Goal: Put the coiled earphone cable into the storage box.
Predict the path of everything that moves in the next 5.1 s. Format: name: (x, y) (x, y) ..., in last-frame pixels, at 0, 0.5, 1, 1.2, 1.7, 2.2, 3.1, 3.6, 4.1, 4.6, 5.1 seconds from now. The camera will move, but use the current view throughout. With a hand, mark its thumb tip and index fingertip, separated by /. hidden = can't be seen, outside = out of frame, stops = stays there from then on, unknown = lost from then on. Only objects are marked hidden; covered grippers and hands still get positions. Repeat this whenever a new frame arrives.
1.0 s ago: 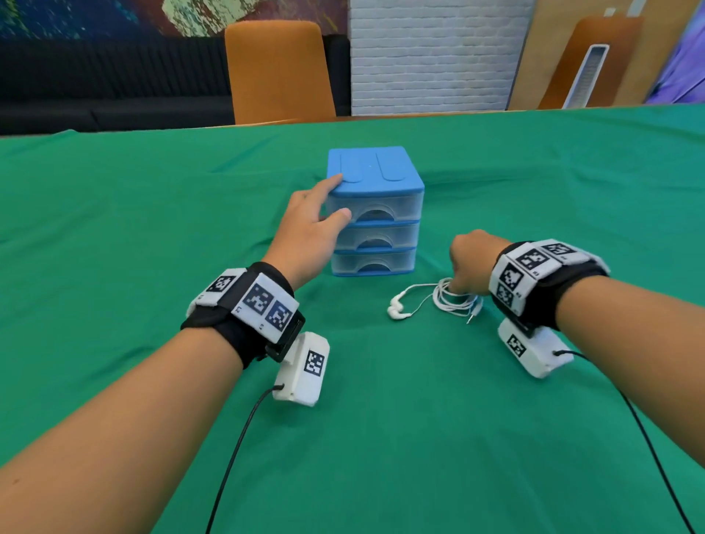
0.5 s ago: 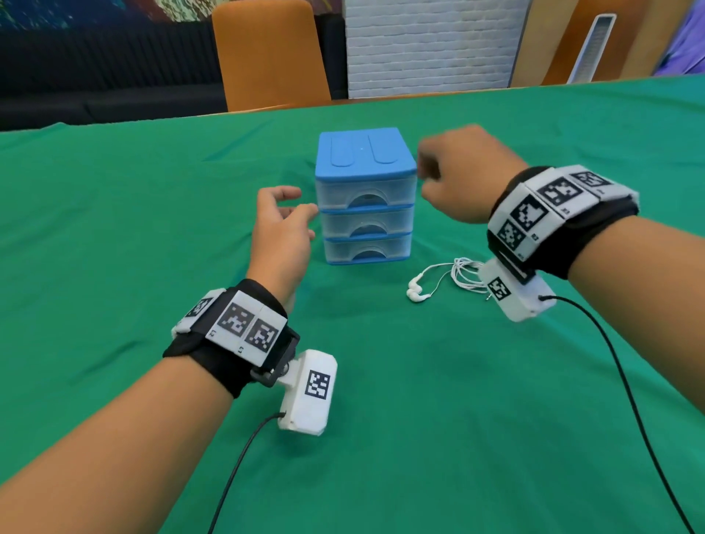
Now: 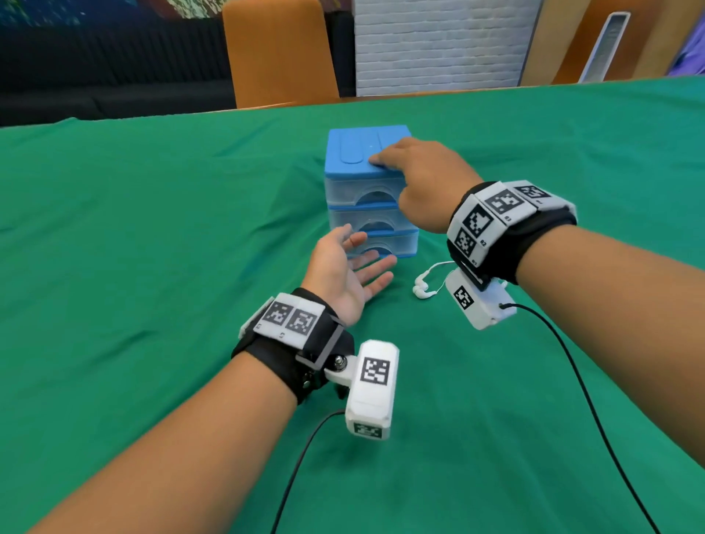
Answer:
white coiled earphones: (426, 283) (426, 283) (426, 283) (426, 283) (426, 283) (472, 276) (403, 176) (371, 252) (368, 260) (368, 260) hidden
translucent plastic drawer: (380, 244) (385, 258) (377, 272) (377, 272) (377, 272) (377, 272) (377, 272) (377, 272) (377, 272) (373, 266) (370, 249)
left hand: (354, 226)/(371, 238) (351, 244)/(366, 256) (329, 253)/(351, 268) (318, 191)/(332, 190) (373, 190)/(365, 160) (358, 170)/(372, 164) (349, 155)/(373, 162) stops
right hand: (408, 185)/(373, 160) (407, 184)/(373, 160) (407, 185)/(373, 159) (407, 187)/(372, 158) (429, 168)/(393, 158) (478, 263)/(465, 258) (428, 143)/(433, 148) (389, 234)/(392, 232) (383, 232)/(387, 236) (380, 282)/(382, 162) (386, 247)/(381, 161)

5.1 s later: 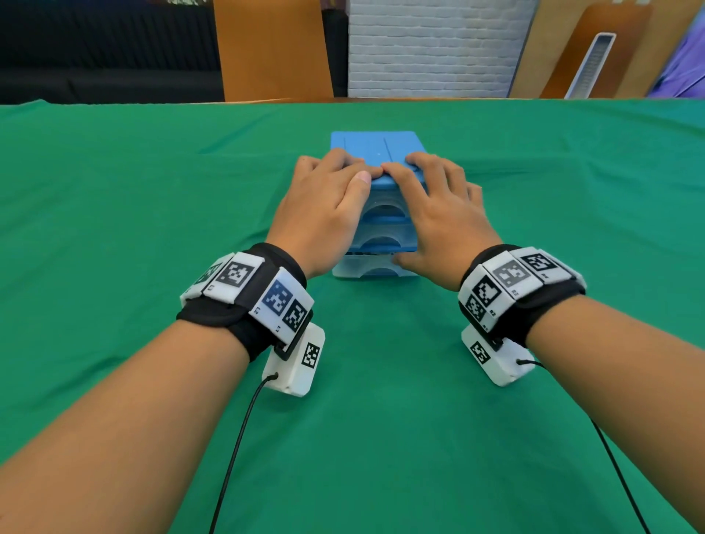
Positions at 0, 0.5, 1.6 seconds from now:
left hand: (358, 167)/(385, 169) (365, 185)/(378, 176) (375, 174)/(375, 176)
right hand: (392, 265)/(392, 170) (399, 236)/(407, 161) (408, 194)/(403, 173)

